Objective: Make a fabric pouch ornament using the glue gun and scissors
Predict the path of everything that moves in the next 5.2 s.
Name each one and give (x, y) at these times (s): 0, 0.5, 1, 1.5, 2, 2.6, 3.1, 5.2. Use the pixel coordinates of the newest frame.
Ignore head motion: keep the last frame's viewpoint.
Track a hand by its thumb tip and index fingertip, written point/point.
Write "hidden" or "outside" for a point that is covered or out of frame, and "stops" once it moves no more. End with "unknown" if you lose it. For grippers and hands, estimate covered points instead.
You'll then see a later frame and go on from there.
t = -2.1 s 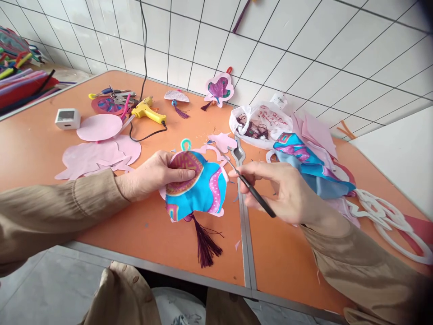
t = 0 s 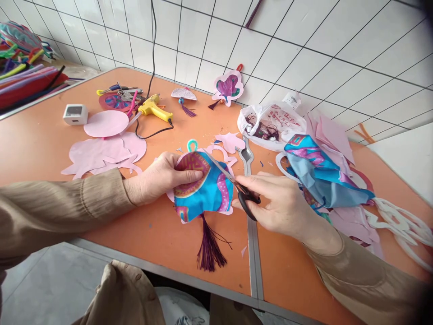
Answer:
blue and pink fabric pouch ornament with tassel: (202, 187) (203, 194) (210, 173) (210, 177) (210, 187) (189, 186) (198, 161) (189, 146)
black-handled scissors: (235, 184) (238, 172) (239, 182) (254, 148) (242, 152) (258, 189) (261, 164) (218, 202)
left hand: (214, 180)/(195, 182) (217, 186)/(196, 186) (222, 166)/(200, 167) (223, 174)/(211, 168) (223, 184)/(212, 180) (204, 179)/(198, 176) (202, 152)/(196, 152) (186, 136)/(185, 137)
right hand: (240, 192)/(228, 190) (239, 181)/(231, 171) (239, 185)/(237, 187) (250, 151)/(238, 151) (233, 167)/(230, 153) (257, 194)/(250, 183) (248, 182)/(244, 165) (221, 202)/(210, 214)

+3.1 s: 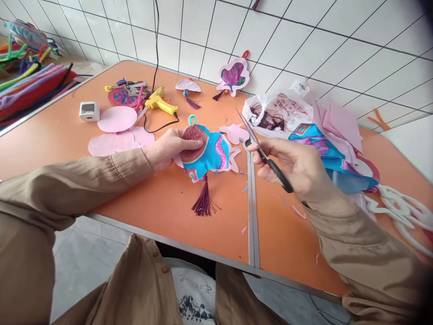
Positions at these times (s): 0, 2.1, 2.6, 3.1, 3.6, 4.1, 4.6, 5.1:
blue and pink fabric pouch ornament with tassel: (204, 153) (195, 138) (195, 138) (195, 135) (196, 133) (198, 140) (196, 138) (195, 137)
black-handled scissors: (262, 153) (222, 187) (222, 187) (222, 188) (224, 188) (228, 183) (225, 186) (221, 188)
left hand: (207, 144)/(201, 144) (192, 129)/(191, 130) (191, 129)/(190, 130) (193, 127)/(192, 130) (194, 124)/(191, 129) (197, 131)/(194, 135) (195, 129)/(192, 132) (194, 129)/(191, 132)
right hand: (249, 170)/(246, 155) (224, 186)/(215, 198) (223, 183)/(214, 198) (224, 186)/(214, 200) (231, 187)/(219, 202) (236, 180)/(225, 196) (229, 186)/(221, 201) (224, 187)/(216, 201)

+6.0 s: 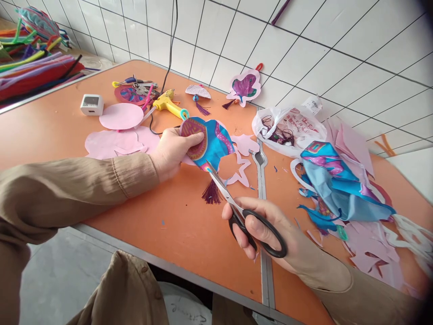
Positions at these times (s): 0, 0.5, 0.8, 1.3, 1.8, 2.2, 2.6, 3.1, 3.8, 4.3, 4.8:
blue and pink fabric pouch ornament with tassel: (206, 144) (206, 144) (206, 143) (206, 144) (206, 143) (207, 143) (207, 144) (207, 144) (214, 160) (215, 169) (217, 173)
black-handled scissors: (235, 209) (238, 207) (237, 208) (235, 210) (234, 209) (235, 209) (234, 209) (234, 209) (244, 211) (242, 215) (235, 218)
left hand: (204, 135)/(203, 138) (204, 134)/(203, 138) (204, 134)/(203, 137) (203, 135)/(203, 137) (205, 134)/(204, 137) (205, 134)/(204, 136) (205, 134)/(204, 136) (205, 134)/(203, 137) (221, 151)/(211, 151) (221, 162)/(215, 161) (222, 168)/(218, 166)
right hand: (242, 216)/(224, 221) (248, 215)/(229, 223) (245, 213)/(226, 221) (240, 217)/(223, 223) (237, 219)/(223, 223) (239, 217)/(224, 222) (239, 216)/(225, 223) (237, 216)/(224, 223) (261, 221)/(232, 227) (259, 227)/(231, 231) (252, 231)/(225, 237)

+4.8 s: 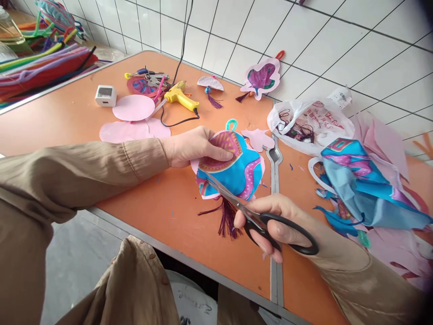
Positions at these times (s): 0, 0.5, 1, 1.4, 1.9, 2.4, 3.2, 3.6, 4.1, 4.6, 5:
blue and pink fabric pouch ornament with tassel: (229, 166) (229, 166) (229, 165) (230, 166) (230, 164) (230, 161) (226, 138) (223, 135) (228, 138) (252, 137) (258, 136)
black-handled scissors: (248, 212) (245, 214) (247, 214) (245, 215) (243, 216) (248, 233) (245, 246) (248, 236) (232, 223) (225, 221) (217, 227)
small blue and red fabric scrap: hidden hidden hidden hidden (201, 182) (193, 192) (191, 206) stops
left hand: (235, 161)/(230, 159) (237, 161)/(230, 158) (239, 160)/(230, 158) (243, 161)/(230, 159) (240, 157)/(227, 158) (236, 151)/(227, 153) (227, 129)/(221, 133) (226, 125)/(218, 126) (235, 128)/(224, 128) (268, 124)/(248, 125) (263, 123)/(258, 124)
right hand: (267, 226)/(235, 231) (257, 229)/(234, 231) (263, 231)/(237, 231) (256, 229)/(235, 232) (253, 231)/(232, 235) (244, 270)/(240, 249) (245, 286)/(255, 265) (247, 275)/(234, 244) (253, 230)/(243, 230) (239, 232)/(240, 225) (266, 201)/(303, 221)

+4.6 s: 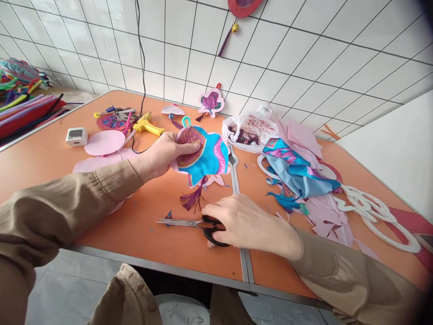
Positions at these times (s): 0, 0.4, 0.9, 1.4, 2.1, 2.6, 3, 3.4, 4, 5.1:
blue and pink fabric pouch ornament with tassel: (201, 154) (205, 153) (203, 161) (203, 163) (202, 166) stops
black-handled scissors: (200, 225) (193, 232) stops
left hand: (207, 145)/(196, 146) (206, 143)/(202, 145) (204, 151)/(201, 154) (208, 153)/(204, 158) (207, 155)/(200, 159) (206, 154)/(201, 159) (205, 162)/(201, 161) (203, 160)/(201, 161) (205, 161)/(200, 162) (203, 158)/(198, 159)
right hand: (211, 231)/(212, 226) (220, 199)/(245, 208) (207, 158)/(219, 169) (206, 162)/(222, 173) (205, 163)/(219, 173) (208, 165)/(220, 173) (208, 166)/(218, 174) (207, 169)/(216, 173) (205, 170)/(216, 175) (214, 176)/(210, 167)

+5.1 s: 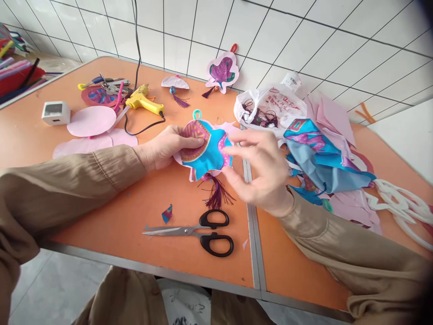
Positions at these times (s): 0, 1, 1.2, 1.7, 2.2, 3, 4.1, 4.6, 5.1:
blue and pink fabric pouch ornament with tassel: (204, 151) (205, 153) (207, 156) (206, 158) (205, 157) (205, 157) (205, 157) (205, 158) (214, 163)
left hand: (209, 142)/(203, 143) (210, 144)/(205, 145) (214, 150)/(206, 150) (213, 143)/(206, 151) (206, 136)/(199, 147) (208, 142)/(201, 150) (210, 149)/(203, 151) (212, 147)/(199, 150) (215, 129)/(205, 136)
right hand: (223, 165)/(219, 154) (208, 176)/(201, 155) (216, 136)/(224, 146) (202, 136)/(216, 147) unknown

